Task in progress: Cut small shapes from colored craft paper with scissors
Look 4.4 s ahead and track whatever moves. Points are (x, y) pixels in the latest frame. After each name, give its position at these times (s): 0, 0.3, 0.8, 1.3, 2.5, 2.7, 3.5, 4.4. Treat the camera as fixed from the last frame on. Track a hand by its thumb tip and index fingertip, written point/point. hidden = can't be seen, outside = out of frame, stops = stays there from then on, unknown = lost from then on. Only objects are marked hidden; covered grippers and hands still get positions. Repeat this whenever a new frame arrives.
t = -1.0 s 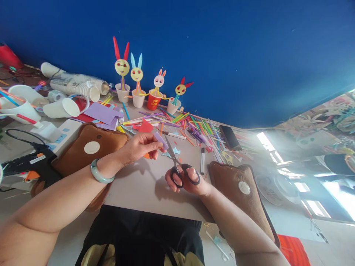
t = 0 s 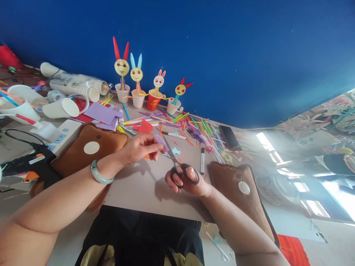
black-handled scissors: (177, 165) (177, 165) (177, 165) (177, 164) (185, 153) (182, 153) (185, 153) (176, 152)
small purple paper piece: (160, 142) (161, 143) (161, 143) (162, 146) (167, 155) (167, 157) (168, 163) (164, 150)
left hand: (166, 145)/(164, 151) (167, 146)/(164, 152) (165, 147)/(164, 152) (168, 149)/(165, 154) (171, 159)/(168, 161) (170, 161)/(167, 164) (166, 166)/(165, 168) (164, 150)/(160, 153)
right hand: (189, 167)/(182, 184) (190, 166)/(183, 184) (188, 166)/(183, 184) (188, 166)/(184, 184) (173, 162)/(175, 163) (168, 164)/(171, 166) (172, 161)/(174, 163) (170, 165)/(173, 168)

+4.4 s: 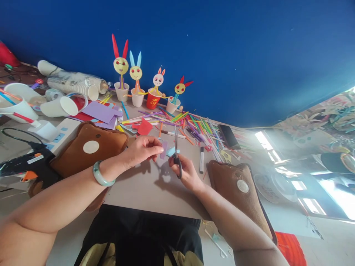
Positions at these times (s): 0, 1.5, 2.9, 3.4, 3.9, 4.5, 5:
black-handled scissors: (176, 151) (170, 157) stops
right hand: (170, 164)/(173, 167) (165, 168)/(169, 173) (165, 169)/(167, 174) (166, 170)/(168, 175) (168, 170)/(168, 175) (169, 172)/(172, 176) (172, 172)/(173, 176)

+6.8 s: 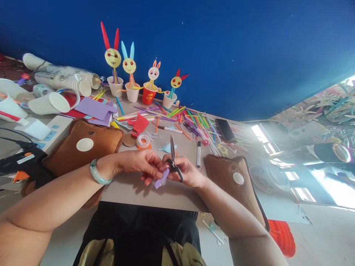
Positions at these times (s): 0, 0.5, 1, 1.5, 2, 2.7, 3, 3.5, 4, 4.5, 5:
black-handled scissors: (173, 158) (170, 153) (169, 151) (171, 150) (165, 155) stops
small purple paper piece: (162, 178) (161, 172) (163, 163) (162, 145) stops
left hand: (164, 177)/(160, 181) (166, 164)/(164, 169) (160, 165)/(160, 167) (162, 144)/(159, 149) (163, 141)/(158, 145) stops
right hand: (167, 177)/(164, 173) (164, 171)/(167, 169) (162, 164)/(168, 166) (168, 168)/(166, 163) (162, 172)/(164, 168) (163, 170)/(165, 169) (163, 170)/(164, 169) (164, 168)/(164, 170) stops

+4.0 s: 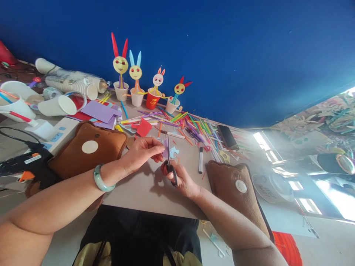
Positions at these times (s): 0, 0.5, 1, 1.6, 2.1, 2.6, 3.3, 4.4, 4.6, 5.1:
black-handled scissors: (169, 159) (169, 159) (169, 159) (170, 159) (170, 159) (171, 159) (173, 160) (180, 156) (175, 156) (174, 153)
small purple paper piece: (166, 149) (166, 149) (166, 149) (167, 149) (167, 149) (166, 149) (165, 148) (161, 145) (162, 146) (168, 156)
left hand: (167, 147)/(163, 151) (167, 148)/(164, 151) (167, 147)/(163, 151) (166, 147)/(163, 151) (166, 148)/(163, 151) (166, 147)/(163, 151) (165, 148)/(162, 151) (162, 143)/(158, 147) (164, 146)/(160, 150) (168, 156)/(164, 159)
right hand: (169, 173)/(166, 175) (169, 173)/(166, 176) (168, 171)/(167, 175) (167, 171)/(168, 175) (168, 172)/(168, 176) (169, 172)/(169, 175) (172, 173)/(174, 175) (178, 172)/(177, 172) (169, 169)/(174, 171) (165, 163)/(169, 166)

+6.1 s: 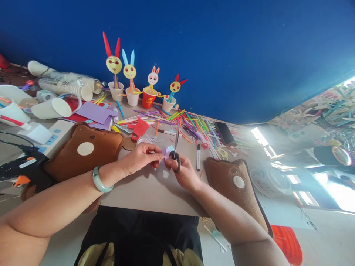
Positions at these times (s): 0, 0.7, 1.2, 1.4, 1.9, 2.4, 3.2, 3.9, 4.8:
purple paper offcut: hidden (160, 153) (135, 137) (139, 139) (130, 129) hidden hidden hidden hidden
left hand: (166, 156)/(162, 160) (164, 152)/(158, 153) (135, 140)/(135, 136) (138, 142)/(137, 139) (128, 127)/(130, 127) (121, 128)/(122, 124) (130, 122)/(130, 120) (166, 157)/(161, 162) (163, 156)/(161, 159)

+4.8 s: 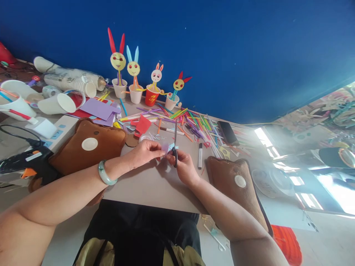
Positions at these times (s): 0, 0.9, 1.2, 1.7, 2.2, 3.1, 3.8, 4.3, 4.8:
black-handled scissors: (175, 145) (185, 143) (184, 145) stops
small purple paper piece: (166, 149) (155, 130) (158, 133) (161, 142) (161, 143) (163, 157) stops
white marker with black cap: (200, 155) (200, 155) (200, 155) (200, 155) (200, 155) (200, 155) (200, 155) (200, 156) (201, 138)
left hand: (165, 153)/(163, 156) (158, 135)/(155, 139) (158, 139)/(154, 139) (158, 147)/(158, 147) (159, 148)/(157, 150) (162, 163)/(159, 163) (160, 156)/(157, 158) stops
right hand: (166, 154)/(171, 160) (187, 149)/(189, 147) (188, 150)/(190, 145) (188, 150)/(186, 147) (189, 151)/(186, 150) (163, 160)/(165, 162) (200, 149)/(201, 150) (199, 155)/(199, 152) (199, 151)/(199, 143)

